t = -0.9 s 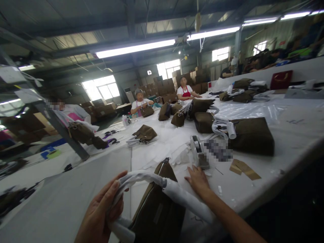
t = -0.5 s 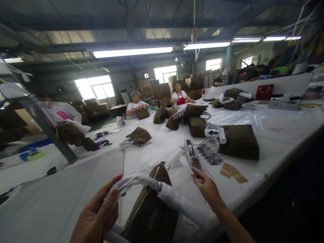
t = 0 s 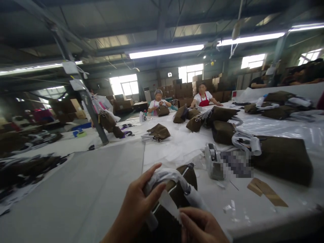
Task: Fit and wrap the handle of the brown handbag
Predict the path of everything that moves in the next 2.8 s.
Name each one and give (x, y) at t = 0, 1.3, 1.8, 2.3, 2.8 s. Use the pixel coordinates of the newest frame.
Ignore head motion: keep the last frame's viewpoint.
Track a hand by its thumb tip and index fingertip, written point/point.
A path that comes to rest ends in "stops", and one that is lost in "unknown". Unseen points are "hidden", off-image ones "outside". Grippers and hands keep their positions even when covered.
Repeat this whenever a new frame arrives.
brown handbag with white-wrapped handle: (173, 197) (166, 216) (167, 215) (166, 219) (164, 214)
strip of translucent tape: (170, 204) (160, 177) (160, 179) (159, 181) (150, 184)
left hand: (163, 183)/(160, 165) (158, 177)/(159, 173) (155, 182)/(156, 177) (156, 180)/(151, 167) (130, 172)/(132, 165)
right hand: (178, 210)/(173, 224) (172, 194)/(169, 194) (162, 179)/(166, 194) (160, 184)/(160, 185) (175, 207)/(168, 202)

